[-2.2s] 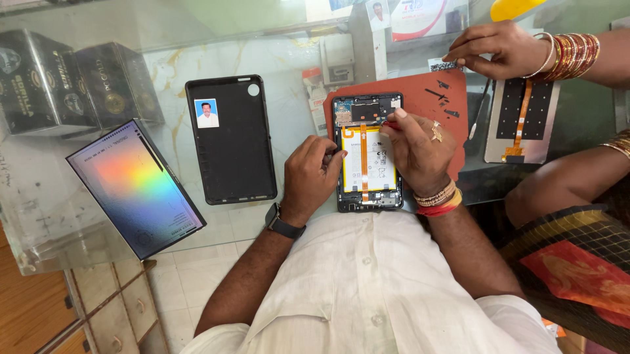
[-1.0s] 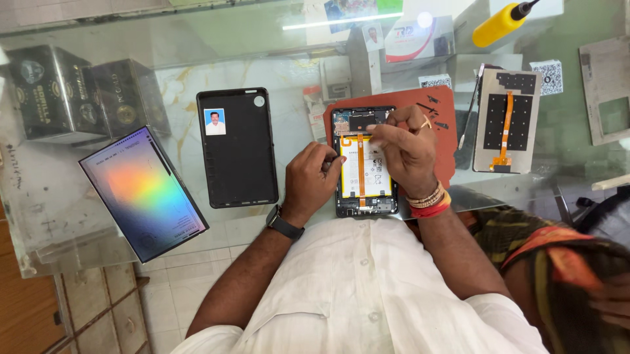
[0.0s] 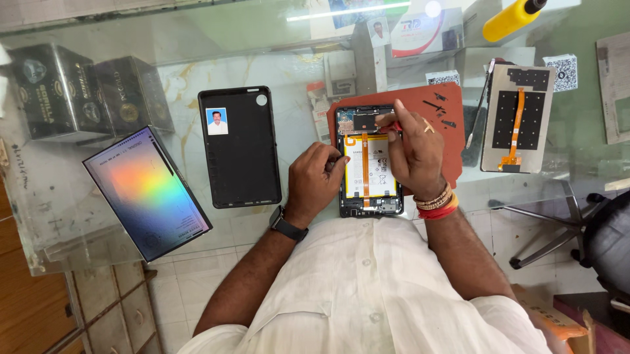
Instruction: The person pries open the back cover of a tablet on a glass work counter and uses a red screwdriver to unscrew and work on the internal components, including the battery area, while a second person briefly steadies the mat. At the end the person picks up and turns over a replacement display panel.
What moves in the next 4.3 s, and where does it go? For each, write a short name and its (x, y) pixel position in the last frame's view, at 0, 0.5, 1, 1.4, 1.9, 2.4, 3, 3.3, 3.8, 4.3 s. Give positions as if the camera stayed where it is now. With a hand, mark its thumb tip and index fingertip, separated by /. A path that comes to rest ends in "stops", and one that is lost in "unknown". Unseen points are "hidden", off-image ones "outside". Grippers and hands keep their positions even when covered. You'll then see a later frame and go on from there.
red screwdriver: (392, 127) (388, 125) (406, 125) (450, 133) (470, 142) (456, 136) (369, 129) (369, 128) (343, 135) (342, 134)
left hand: (347, 158)/(336, 160) (345, 156)/(335, 157) (346, 156)/(336, 157) (363, 153)/(362, 148) (425, 139)/(420, 142) (392, 149)/(387, 144) (340, 178)/(331, 164) (341, 178)/(332, 165) (348, 182)/(346, 158) (353, 184)/(345, 159)
right hand: (391, 130)/(391, 105) (387, 129)/(391, 106) (403, 130)/(414, 104) (446, 132)/(482, 109) (465, 137)/(506, 116) (447, 136)/(491, 114) (362, 129)/(369, 108) (361, 130)/(368, 111) (346, 135)/(331, 126) (350, 131)/(336, 119)

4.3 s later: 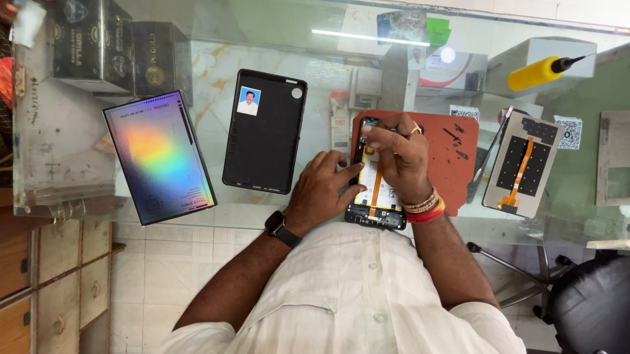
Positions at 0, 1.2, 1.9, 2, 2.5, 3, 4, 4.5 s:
red screwdriver: (369, 139) (376, 141) (404, 140) (420, 146) (474, 177) (475, 179) (479, 178) (480, 179)
left hand: (363, 191)/(360, 166) (361, 189)/(356, 159) (354, 176)/(350, 168) (357, 169)/(356, 166) (376, 158)/(379, 157) (379, 159)/(382, 154) stops
right hand: (376, 139)/(367, 123) (376, 144)/(374, 120) (399, 144)/(416, 117) (416, 150)/(440, 123) (465, 169)/(508, 155) (467, 169)/(511, 155) (473, 165)/(488, 162) (476, 167)/(491, 165)

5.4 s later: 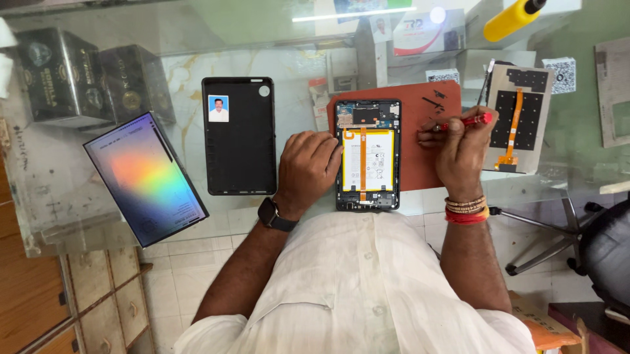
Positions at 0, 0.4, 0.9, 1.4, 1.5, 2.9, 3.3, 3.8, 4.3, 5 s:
red screwdriver: (463, 123) (462, 124) (462, 113) (397, 140) (383, 146) (447, 164) (440, 188) (426, 183) (339, 160) (286, 156)
thin silver metal bracket: hidden hidden hidden hidden hidden (429, 128) (418, 149) (416, 138) (410, 142) (410, 142)
left hand: (341, 149)/(335, 142) (353, 131)/(356, 125) (362, 123)/(363, 121) (361, 126)/(361, 125) (361, 128)/(360, 128) (327, 161)/(320, 152) (329, 181)/(325, 173) (326, 187)/(323, 181) (311, 210)/(309, 182) (282, 203)/(287, 183)
right hand: (457, 113)/(461, 115) (436, 122)/(455, 109) (439, 112)/(445, 105) (393, 127)/(391, 118) (385, 129)/(381, 117) (442, 140)/(448, 140) (439, 164)/(445, 165) (428, 154)/(431, 154) (331, 154)/(327, 145) (296, 144)/(288, 137)

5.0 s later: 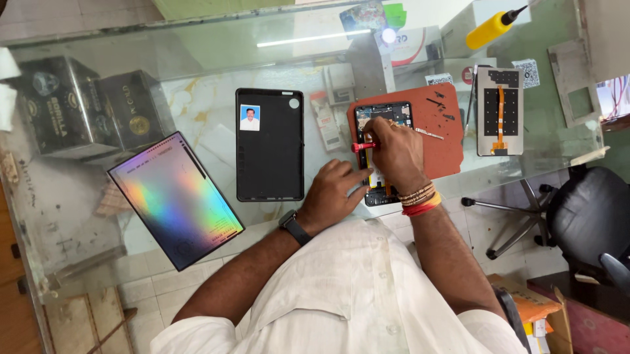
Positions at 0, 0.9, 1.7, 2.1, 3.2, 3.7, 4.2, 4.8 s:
red screwdriver: (365, 147) (368, 124) (373, 151) (372, 145) (365, 150) (359, 163) (359, 163) (356, 158)
left hand: (368, 189)/(374, 170) (364, 189)/(365, 157) (366, 183)/(364, 160) (366, 179)/(366, 155) (368, 175)/(367, 151) (366, 174)/(366, 158) (367, 173)/(365, 168) (367, 175)/(362, 176)
right hand: (373, 135)/(368, 129) (370, 121)/(364, 113) (367, 136)/(375, 135) (372, 126)/(369, 118) (368, 124)/(371, 119) (368, 134)/(367, 118) stops

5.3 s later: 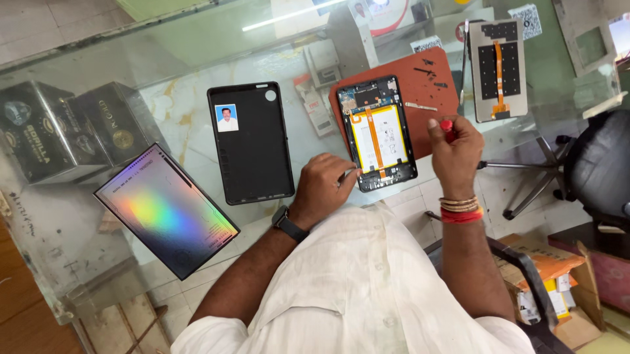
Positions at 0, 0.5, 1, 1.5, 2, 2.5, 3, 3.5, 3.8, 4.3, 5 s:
red screwdriver: (447, 128) (414, 161) (437, 144) (493, 109) (483, 92) stops
iridescent display panel: (166, 210) (166, 210) (166, 210) (166, 210) (166, 210) (166, 210) (166, 210) (166, 210) (166, 210) (166, 210) (190, 187)
black tablet back cover with photo: (251, 144) (251, 144) (251, 144) (251, 144) (251, 144) (251, 144) (251, 144) (251, 144) (251, 144) (251, 144) (267, 130)
left hand: (357, 172)/(353, 170) (379, 197)/(374, 138) (408, 185)/(399, 125) (423, 171)/(415, 143) (415, 172)/(405, 152) (426, 175)/(418, 155) (437, 157)/(433, 139) (408, 153)/(397, 141) (346, 160)/(323, 153) (343, 186)/(317, 187) (219, 235)/(126, 250)
right hand: (430, 118)/(438, 123) (425, 153)/(429, 149) (459, 130)/(466, 129) (536, 114)/(541, 109) (538, 102)/(590, 83) (523, 105)/(590, 79) (532, 105)/(586, 85) (567, 90)/(610, 66) (627, 135)/outside outside (287, 222)/(288, 212)

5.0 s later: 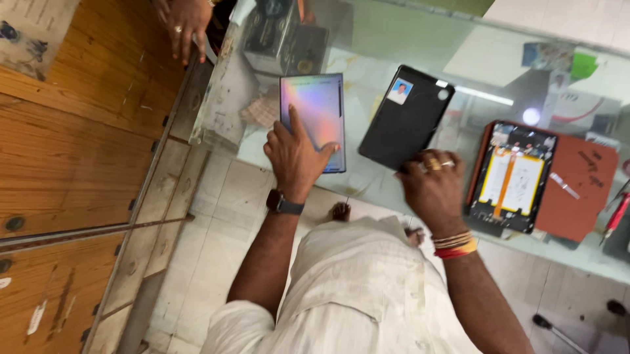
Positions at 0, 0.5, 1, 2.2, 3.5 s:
iridescent display panel: (314, 122) (303, 119) (324, 121) (360, 105) (328, 106)
black tablet back cover with photo: (407, 118) (429, 117) stops
left hand: (341, 144)/(288, 99) (304, 124)/(262, 94) (306, 125)/(290, 118) (319, 103)/(319, 94) (286, 109)/(249, 56)
right hand: (395, 171)/(404, 163) (341, 172)/(350, 149) (339, 143)/(353, 122) (363, 132)/(365, 125) (379, 141)/(377, 115)

